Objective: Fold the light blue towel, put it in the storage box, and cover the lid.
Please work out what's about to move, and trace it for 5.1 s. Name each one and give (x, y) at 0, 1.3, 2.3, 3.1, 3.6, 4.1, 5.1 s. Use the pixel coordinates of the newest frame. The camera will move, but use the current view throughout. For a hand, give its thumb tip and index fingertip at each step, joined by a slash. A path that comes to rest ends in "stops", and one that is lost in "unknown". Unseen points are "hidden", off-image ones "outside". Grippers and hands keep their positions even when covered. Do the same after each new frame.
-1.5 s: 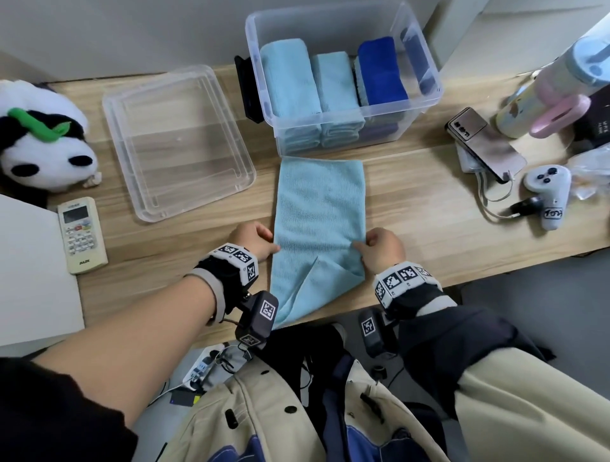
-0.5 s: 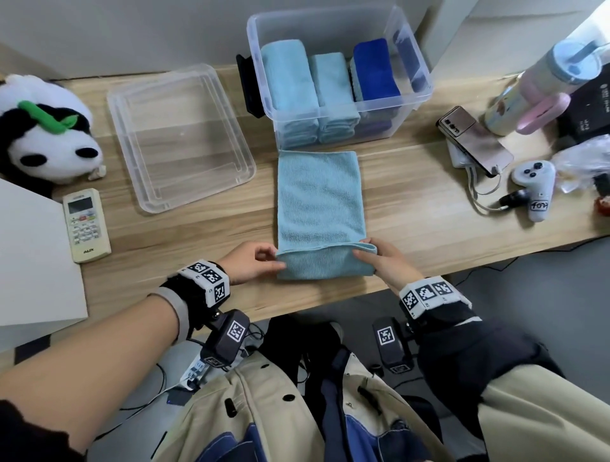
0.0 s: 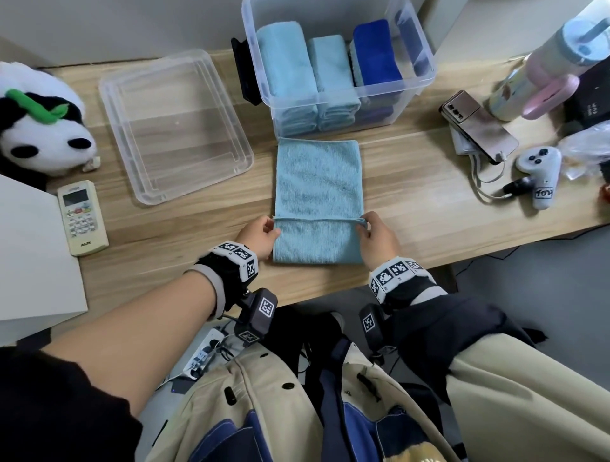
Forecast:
light blue towel: (318, 203) (314, 203) (317, 210) (307, 219) (297, 223) (310, 204) (344, 40)
left hand: (279, 228)/(275, 227) (285, 223)/(284, 218) (286, 213)/(278, 217) (281, 211)/(273, 194) (282, 205)/(276, 214) (304, 206)/(305, 193) (270, 39)/(248, 21)
right hand: (360, 224)/(360, 221) (342, 218)/(349, 211) (331, 253)/(319, 226) (328, 207)/(335, 201) (305, 236)/(311, 249) (319, 190)/(317, 194) (358, 40)/(357, 30)

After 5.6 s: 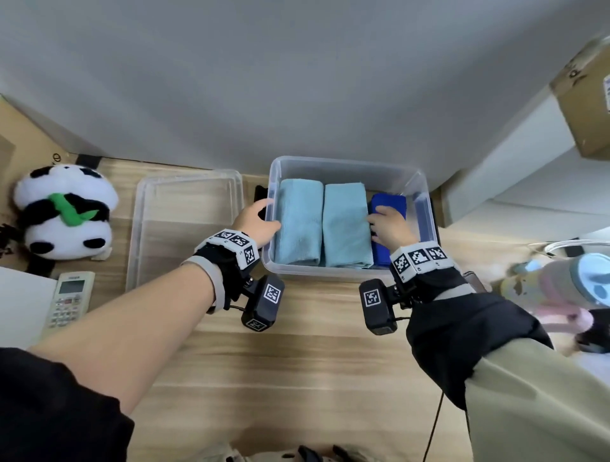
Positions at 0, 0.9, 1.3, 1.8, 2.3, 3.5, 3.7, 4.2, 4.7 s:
light blue towel: (346, 225) (268, 290) stops
clear plastic storage box: (349, 219) (305, 282) (306, 282) (306, 282) (307, 281) (269, 289) stops
clear plastic lid: (185, 227) (185, 227) (185, 227) (179, 236) (169, 221) (285, 222) (280, 241) (276, 259) (278, 263)
left hand: (274, 222)/(271, 196) (223, 297)/(222, 264) (173, 301)/(185, 313) (172, 300)/(182, 311) (157, 305)/(156, 293) (151, 264)/(151, 224) (153, 267)/(167, 256) (172, 295)/(173, 273) (173, 299)/(174, 278)
right hand: (368, 220)/(367, 213) (390, 290)/(391, 279) (389, 294)/(393, 282) (389, 297)/(399, 280) (387, 297)/(398, 282) (369, 285)/(361, 276) (351, 286)/(351, 272) (354, 302)/(358, 283) (353, 303)/(359, 288)

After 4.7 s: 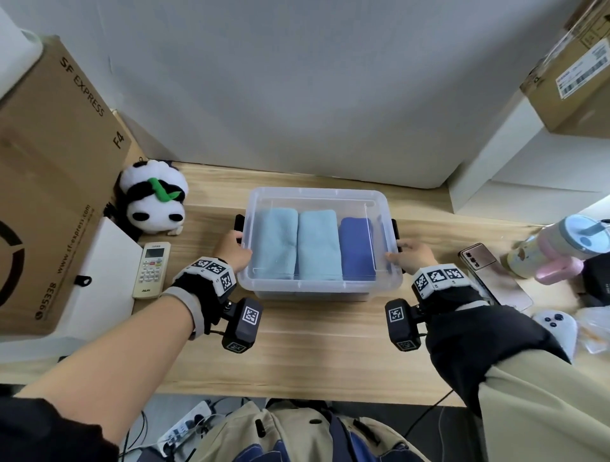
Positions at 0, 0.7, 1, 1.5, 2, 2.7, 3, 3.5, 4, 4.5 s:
left hand: (247, 251)/(245, 238) (256, 193)/(252, 192) (258, 194)/(251, 197) (257, 219)/(248, 216) (256, 241)/(247, 236) (260, 258)/(223, 242) (256, 263)/(239, 263) (252, 240)/(242, 245) (249, 235)/(239, 241) (250, 233)/(247, 239)
right hand: (389, 255)/(392, 247) (381, 198)/(382, 213) (379, 202)/(384, 206) (380, 223)/(385, 233) (382, 245)/(398, 257) (382, 255)/(399, 261) (385, 261)/(392, 264) (388, 248)/(392, 254) (389, 248)/(397, 251) (393, 248)/(398, 251)

